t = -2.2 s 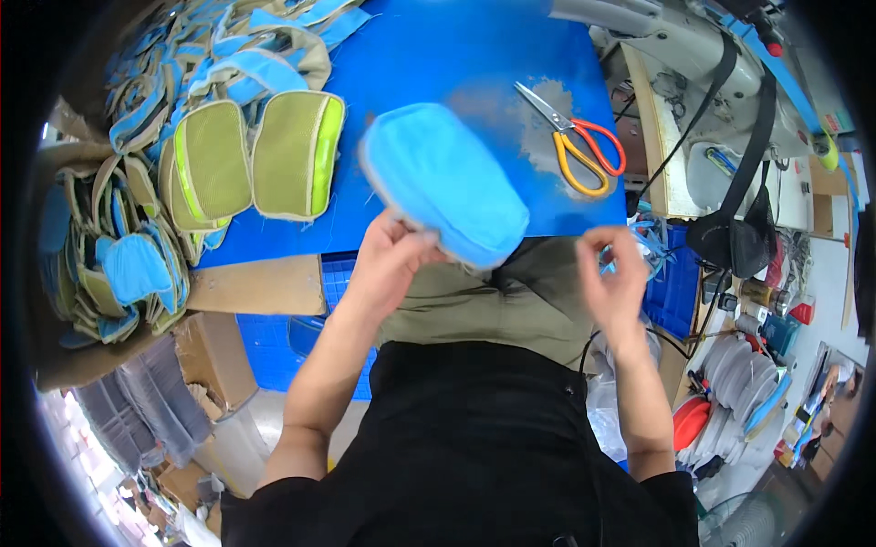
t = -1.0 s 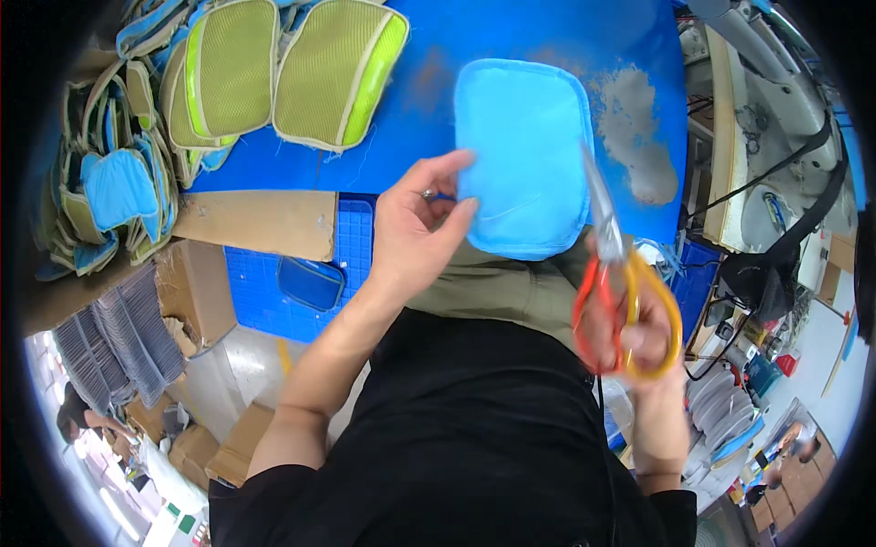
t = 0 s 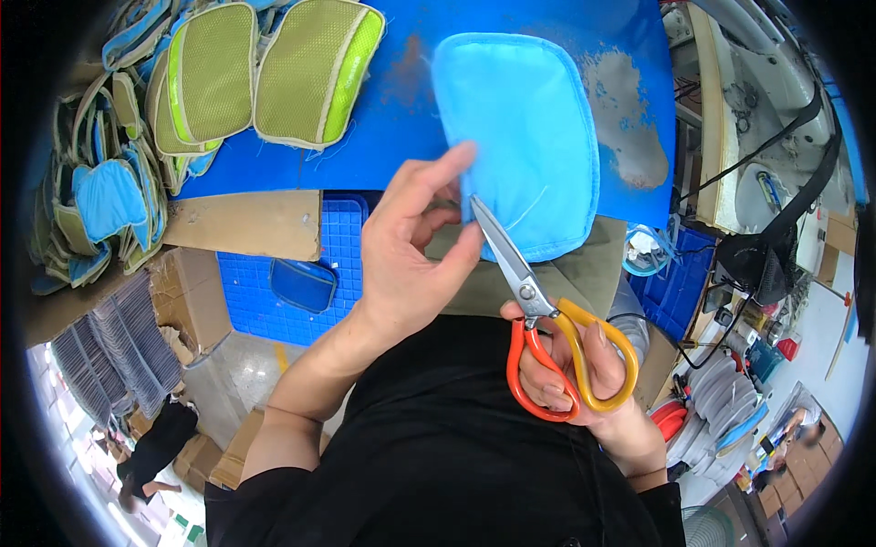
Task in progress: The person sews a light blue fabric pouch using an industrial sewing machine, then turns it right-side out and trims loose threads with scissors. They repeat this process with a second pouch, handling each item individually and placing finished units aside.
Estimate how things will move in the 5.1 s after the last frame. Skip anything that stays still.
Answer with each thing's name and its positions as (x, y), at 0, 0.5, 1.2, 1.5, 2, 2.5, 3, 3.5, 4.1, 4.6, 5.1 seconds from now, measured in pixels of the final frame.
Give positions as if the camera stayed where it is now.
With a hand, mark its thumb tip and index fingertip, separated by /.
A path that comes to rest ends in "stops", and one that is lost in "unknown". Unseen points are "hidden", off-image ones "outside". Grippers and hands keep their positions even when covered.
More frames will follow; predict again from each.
light blue fabric pouch with green mesh inside: (517, 145) (522, 147) (517, 152) (528, 162) (496, 140) (483, 132) (485, 132) (489, 143) (477, 140) stops
scissors with red and yellow handles: (535, 305) (531, 308) (532, 311) (531, 314) (561, 222) (518, 182) (525, 176) (473, 254) (463, 256) stops
left hand: (475, 230)/(473, 148) (475, 233)/(473, 155) (476, 237)/(469, 156) (478, 243)/(473, 160) (449, 190)/(440, 171) (412, 157)/(412, 163) (433, 169)/(428, 158) (414, 161)/(410, 165) (408, 166)/(402, 168) (413, 169)/(404, 174) (409, 172)/(403, 177)
right hand: (600, 317)/(502, 304) (583, 327)/(496, 311) (590, 324)/(498, 312) (584, 330)/(499, 318) (532, 260)/(561, 211) (503, 206)/(530, 176) (506, 199)/(531, 176) (498, 258)/(451, 258) (479, 263)/(445, 265) stops

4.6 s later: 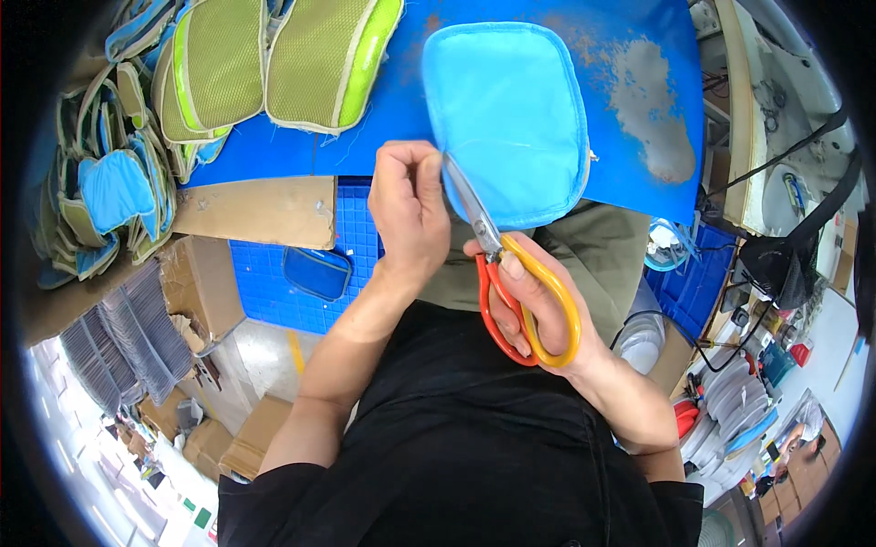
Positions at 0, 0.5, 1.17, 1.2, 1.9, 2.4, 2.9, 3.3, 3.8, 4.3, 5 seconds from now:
light blue fabric pouch with green mesh inside: (506, 123) (504, 125) (483, 112) (479, 114) (517, 305) (532, 275) (525, 326) (561, 360) (501, 213) (594, 170) (509, 178)
scissors with red and yellow handles: (491, 246) (493, 252) (544, 262) (572, 254) (644, 123) stops
light blue binding strip: hidden hidden hidden hidden hidden hidden hidden hidden (661, 264) (649, 256) (621, 209)
left hand: (437, 155)/(427, 160) (432, 158)/(425, 163) (413, 149)/(407, 150) (406, 148)/(400, 149) (498, 248)/(502, 230) (502, 249)/(497, 237) (543, 232)/(520, 217) (509, 288)/(523, 264) (442, 199)/(416, 188) (500, 265)/(555, 191) (525, 259)/(532, 247)
right hand: (504, 255)/(471, 256) (511, 258)/(471, 261) (534, 291)/(547, 236) (548, 289)/(576, 225) (549, 272)/(553, 253) (608, 250)/(592, 233) (590, 335)/(553, 316) (619, 304)/(570, 336) (719, 302)/(675, 324) (702, 216)/(674, 254) (598, 232)/(617, 223)

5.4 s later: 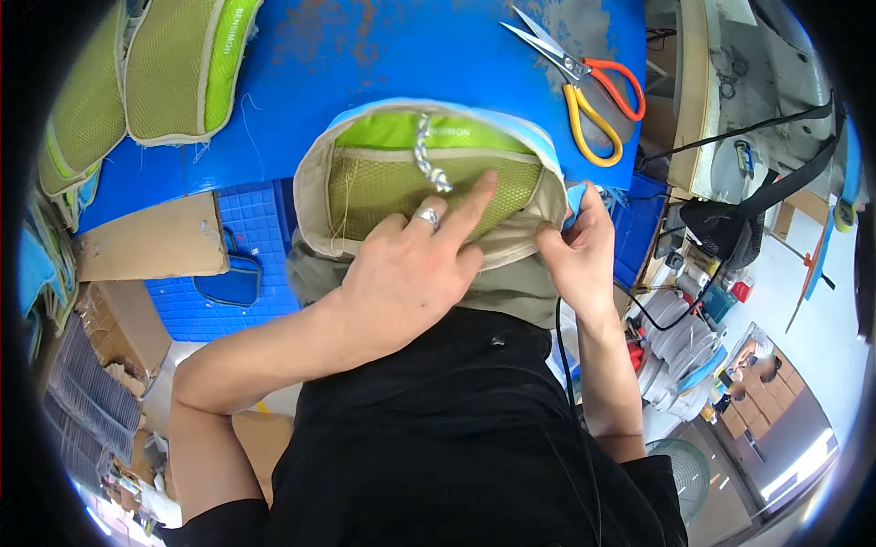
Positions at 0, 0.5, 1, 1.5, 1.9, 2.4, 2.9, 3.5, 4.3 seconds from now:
light blue fabric pouch with green mesh inside: (427, 181) (376, 130) (403, 180) (368, 198) (399, 212) (310, 99) (341, 113) (325, 72) outside
scissors with red and yellow handles: (578, 77) (578, 77) (578, 77) (580, 73) (573, 85) (581, 130) (547, 241) (611, 213) (840, 223)
light blue binding strip: (575, 200) (512, 193) (504, 168) (478, 95) (521, 179) (500, 173) (542, 179) outside outside
left hand: (447, 269)/(439, 263) (432, 180)/(401, 195) (425, 260)/(420, 222) (389, 280)/(439, 153) (349, 211)/(400, 190) (395, 196)/(351, 53) (378, 183)/(390, 87) (370, 137)/(347, 52) unknown
right hand: (542, 229)/(555, 209) (692, 205)/(650, 232) (572, 240)/(608, 193) (566, 133)/(596, 90) (572, 134)/(607, 90) (590, 194)/(607, 125) (506, 288)/(550, 196) (575, 263)/(575, 193) (852, 250)/(818, 130)

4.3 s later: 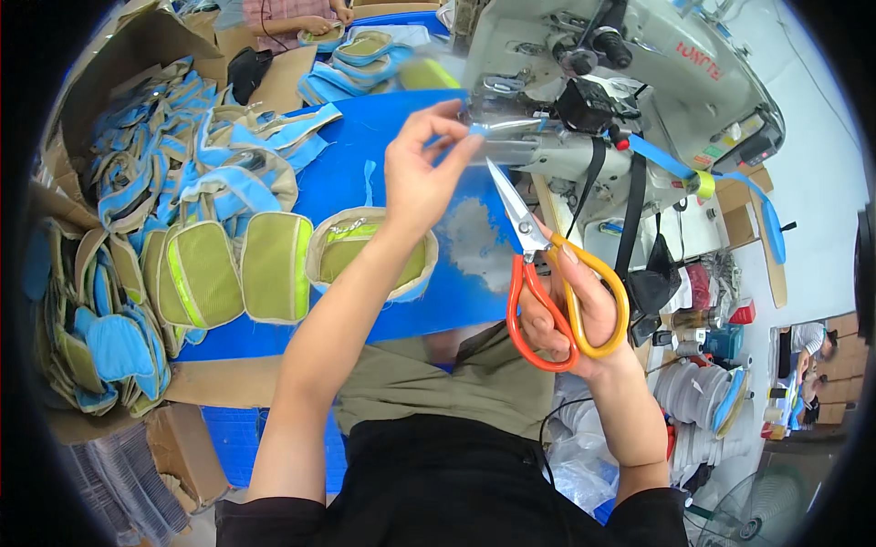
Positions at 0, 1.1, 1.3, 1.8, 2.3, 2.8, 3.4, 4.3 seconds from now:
light blue fabric pouch with green mesh inside: (363, 249) (363, 249) (363, 249) (389, 257) (422, 247) (450, 183) (455, 164) (481, 172)
scissors with red and yellow handles: (534, 249) (497, 242) (493, 263) (543, 245) stops
left hand: (477, 141)/(467, 131) (479, 143)/(463, 141) (473, 139)/(459, 142) (402, 224)/(412, 219) (405, 192)/(413, 179) (435, 137)/(440, 126) (428, 100)/(439, 96) (452, 181)/(473, 164)
right hand: (569, 244)/(521, 217) (483, 291)/(501, 255) (480, 291)/(506, 275) (454, 256)/(453, 250) (431, 255)/(432, 248) (463, 205)/(452, 198) (477, 152)/(459, 154) (480, 198)/(487, 186)

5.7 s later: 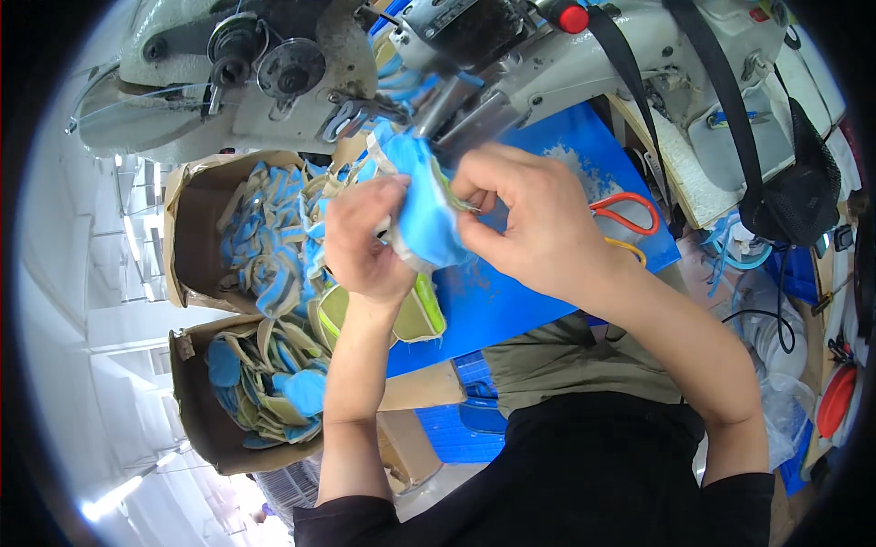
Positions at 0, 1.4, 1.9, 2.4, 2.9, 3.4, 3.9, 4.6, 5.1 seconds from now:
light blue fabric pouch with green mesh inside: (419, 198) (416, 203) (423, 209) (433, 182) (434, 194) (424, 219) (431, 216) (448, 193) (446, 177)
left hand: (432, 207)/(393, 193) (432, 192)/(408, 178) (402, 168)/(380, 172) (451, 193)/(435, 187) (434, 191)/(432, 180) (405, 170)/(374, 170) (431, 185)/(399, 180) (437, 189)/(432, 191) (437, 188)/(432, 185)
right hand: (465, 218)/(472, 199) (446, 198)/(456, 169) (453, 183)/(458, 169) (464, 186)/(466, 172) (464, 178)/(462, 159) (436, 178)/(462, 171) (443, 181)/(456, 175) (473, 187)/(469, 171) (468, 209)/(471, 186)

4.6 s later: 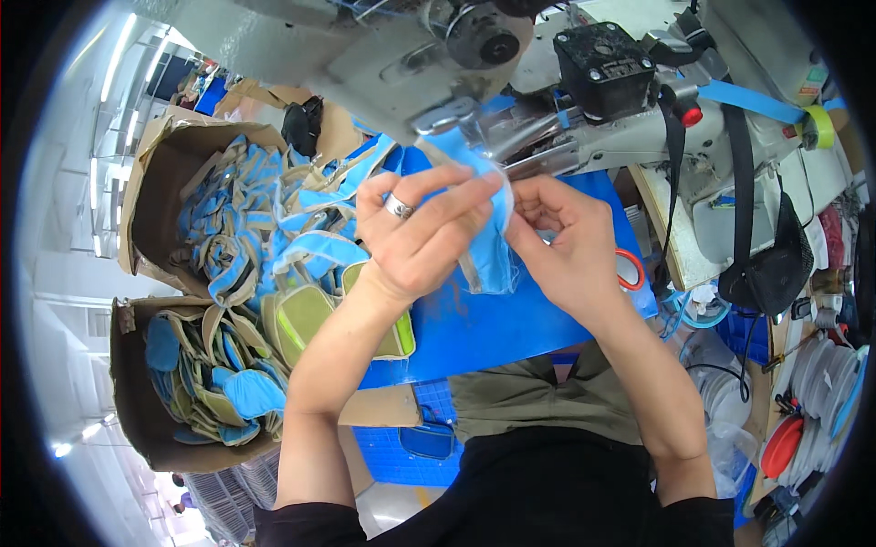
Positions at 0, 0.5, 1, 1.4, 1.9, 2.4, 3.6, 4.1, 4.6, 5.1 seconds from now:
light blue fabric pouch with green mesh inside: (482, 219) (480, 201) (494, 234) (500, 234) (477, 218) (466, 203) (498, 216) (499, 221) (492, 235) (479, 229)
left hand: (474, 212)/(472, 214) (472, 210)/(473, 207) (472, 195)/(466, 203) (466, 200)/(472, 192) (427, 171)/(468, 175) (417, 155)/(449, 157) (479, 161)/(474, 146) (445, 130)/(476, 135) (430, 125)/(449, 123) (440, 160)/(451, 157)
right hand: (507, 218)/(504, 201) (490, 238)/(499, 215) (507, 241)/(505, 216) (510, 233)/(505, 206) (496, 239)/(495, 206) (491, 237)/(503, 211) unknown

